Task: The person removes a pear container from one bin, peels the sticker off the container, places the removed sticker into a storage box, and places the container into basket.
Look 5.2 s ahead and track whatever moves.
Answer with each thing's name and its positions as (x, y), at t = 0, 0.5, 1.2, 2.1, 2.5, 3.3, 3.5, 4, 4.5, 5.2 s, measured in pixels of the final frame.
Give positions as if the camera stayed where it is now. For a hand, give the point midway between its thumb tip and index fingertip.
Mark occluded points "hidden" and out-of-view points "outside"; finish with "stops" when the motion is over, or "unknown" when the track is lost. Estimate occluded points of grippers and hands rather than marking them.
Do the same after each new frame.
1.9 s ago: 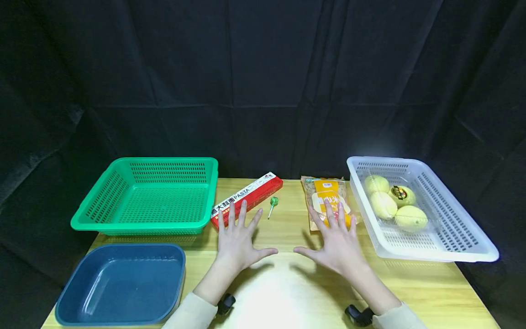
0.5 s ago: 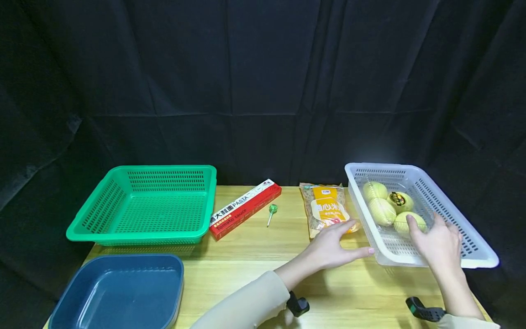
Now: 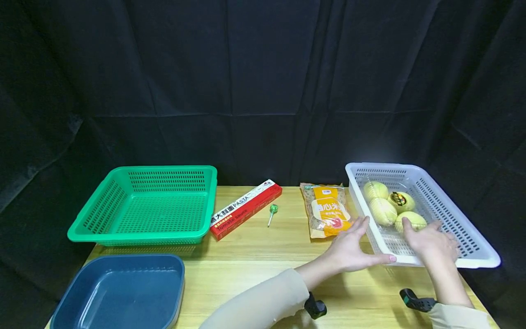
clear plastic box of pears: (394, 208) (394, 208) (395, 206) (400, 203) (401, 204) (402, 200) (401, 206) (402, 213) (377, 213) (323, 227)
round black and gold sticker: (398, 199) (398, 199) (399, 196) (403, 192) (407, 194) (409, 188) (407, 193) (405, 198) (381, 198) (328, 217)
right hand: (427, 218) (425, 220) (429, 218) (438, 207) (435, 210) (444, 207) (443, 211) (445, 214) unknown

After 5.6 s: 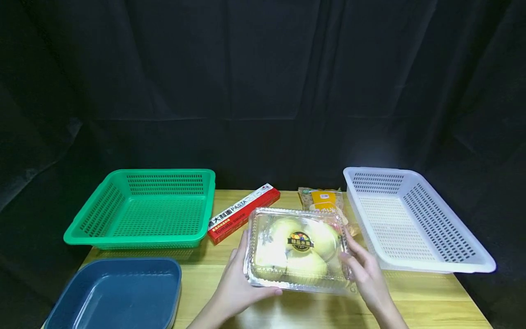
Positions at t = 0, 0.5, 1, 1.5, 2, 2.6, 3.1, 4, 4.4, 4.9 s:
clear plastic box of pears: (298, 250) (287, 273) stops
round black and gold sticker: (300, 241) (288, 265) stops
left hand: (274, 249) (264, 274) (264, 277) (266, 274) (268, 266) (271, 267) stops
right hand: (348, 235) (332, 255) (331, 257) (331, 256) (331, 254) (324, 239) (307, 249) (305, 262) stops

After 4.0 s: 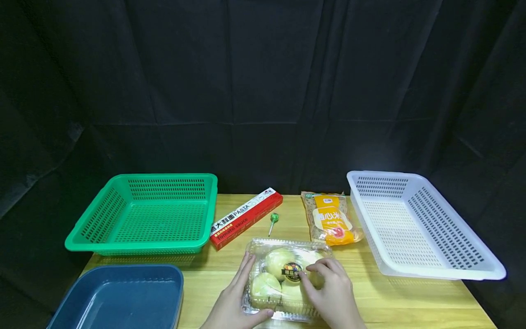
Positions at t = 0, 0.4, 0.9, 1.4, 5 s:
round black and gold sticker: (293, 271) (292, 272) (292, 271) (293, 271) (151, 271)
left hand: (275, 274) (275, 274) (275, 274) (275, 274) (77, 316)
right hand: (310, 267) (309, 269) (310, 268) (311, 266) (177, 260)

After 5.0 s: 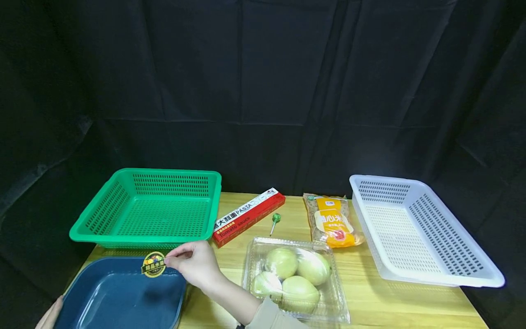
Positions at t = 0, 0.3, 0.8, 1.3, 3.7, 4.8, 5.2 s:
round black and gold sticker: (154, 265) (144, 272) (143, 283) (143, 286) (153, 293) stops
left hand: (79, 306) (79, 306) (78, 306) (79, 305) (93, 294) (253, 256) (265, 271)
right hand: (179, 256) (171, 263) (167, 272) (166, 276) (331, 260) (337, 267) (335, 270)

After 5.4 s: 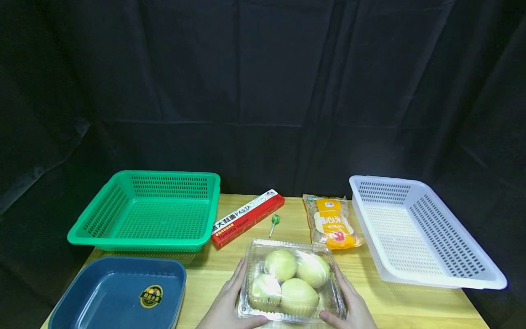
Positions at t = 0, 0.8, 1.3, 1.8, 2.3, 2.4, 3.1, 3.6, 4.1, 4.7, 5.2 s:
clear plastic box of pears: (290, 281) (290, 280) (290, 280) (290, 280) (292, 276) (292, 274) (289, 261) (250, 243) (209, 221) (184, 211) (167, 206)
right hand: (331, 275) (331, 280) (331, 279) (331, 279) (335, 274) (336, 273) (333, 265) (299, 245) (258, 218) (232, 206) (214, 201)

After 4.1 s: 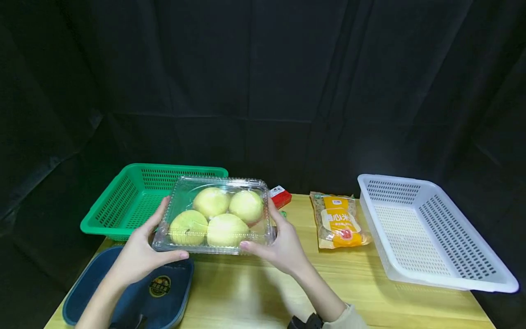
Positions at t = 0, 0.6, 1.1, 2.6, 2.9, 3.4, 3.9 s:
clear plastic box of pears: (216, 216) (192, 205) (175, 199) (165, 207) stops
left hand: (193, 218) (173, 208) (158, 202) (151, 208) (150, 210) (148, 202) unknown
right hand: (265, 214) (239, 201) (221, 196) (203, 205) stops

